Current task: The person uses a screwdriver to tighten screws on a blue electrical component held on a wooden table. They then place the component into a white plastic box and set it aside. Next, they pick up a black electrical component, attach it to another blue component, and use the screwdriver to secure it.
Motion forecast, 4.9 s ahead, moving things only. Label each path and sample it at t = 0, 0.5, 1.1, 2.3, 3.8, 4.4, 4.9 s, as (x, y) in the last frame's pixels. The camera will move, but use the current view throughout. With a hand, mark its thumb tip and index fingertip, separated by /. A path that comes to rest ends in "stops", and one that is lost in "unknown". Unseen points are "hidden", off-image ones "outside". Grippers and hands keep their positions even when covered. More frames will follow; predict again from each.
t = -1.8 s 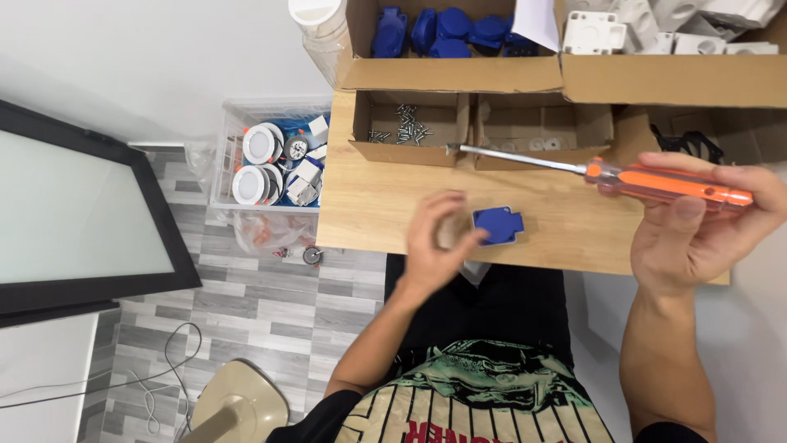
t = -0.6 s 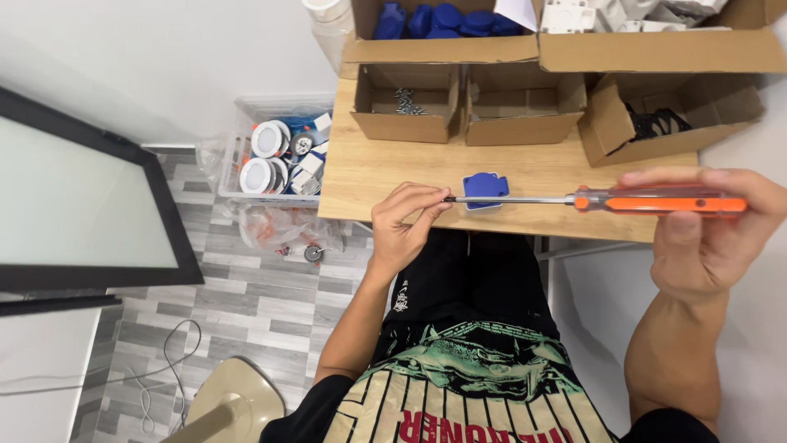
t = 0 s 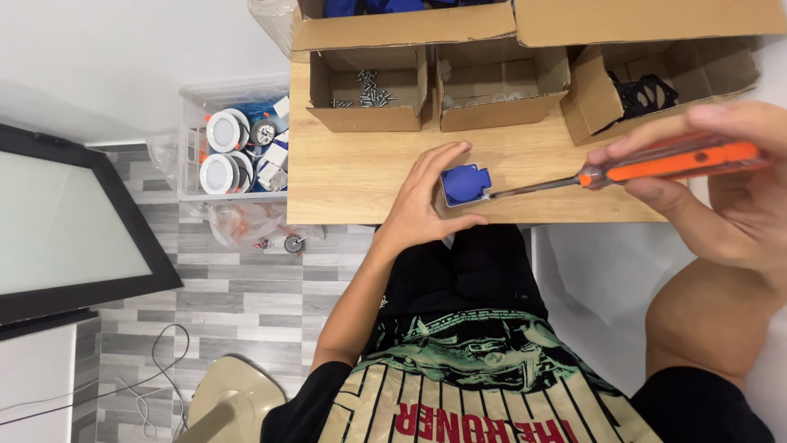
orange-handled screwdriver: (621, 171) (563, 156) (537, 157) (540, 164) (536, 168) (539, 173) (527, 188)
small metal screw: (487, 196) (479, 185) (481, 178) stops
left hand: (489, 230)/(470, 152) (474, 218)/(475, 160) (460, 217)/(477, 165) stops
right hand: (639, 188)/(691, 121) (574, 173)/(581, 106) (534, 166)/(527, 114) (508, 183)/(528, 119) (488, 210)/(528, 132) (530, 197)/(536, 139) (507, 254)/(519, 168)

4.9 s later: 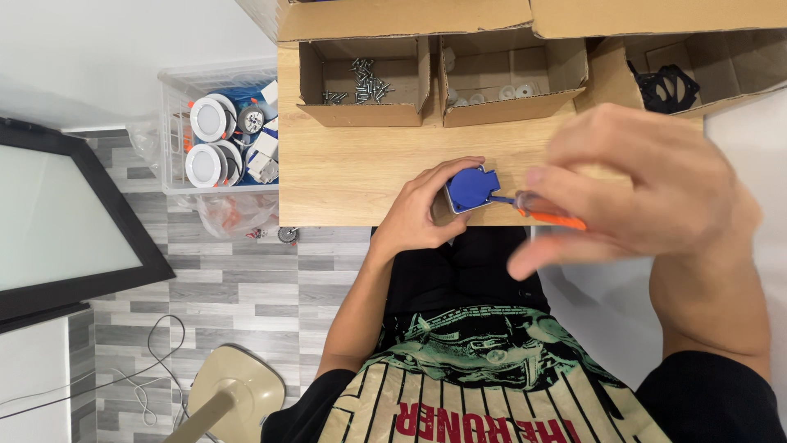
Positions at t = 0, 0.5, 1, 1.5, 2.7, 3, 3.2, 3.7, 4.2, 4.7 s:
orange-handled screwdriver: (541, 210) (542, 188) (545, 222) (537, 198) (534, 207) (530, 190) (532, 181) (536, 177) (617, 184) (513, 96)
left hand: (464, 224)/(481, 169) (466, 224)/(482, 169) (466, 226)/(479, 169) (467, 225)/(481, 168) (469, 224)/(481, 169) (483, 229)/(481, 168) (486, 240)/(478, 171) (488, 246)/(466, 179) (489, 237)/(469, 174) (484, 232)/(469, 172)
right hand: (517, 281)/(534, 189) (512, 213)/(538, 148) (578, 228)/(517, 210) (501, 208)/(527, 175) (569, 210)/(515, 193) (543, 205)/(523, 182) (537, 191)/(533, 167) (512, 215)/(548, 147) (562, 191)/(567, 153) (528, 116)/(545, 92)

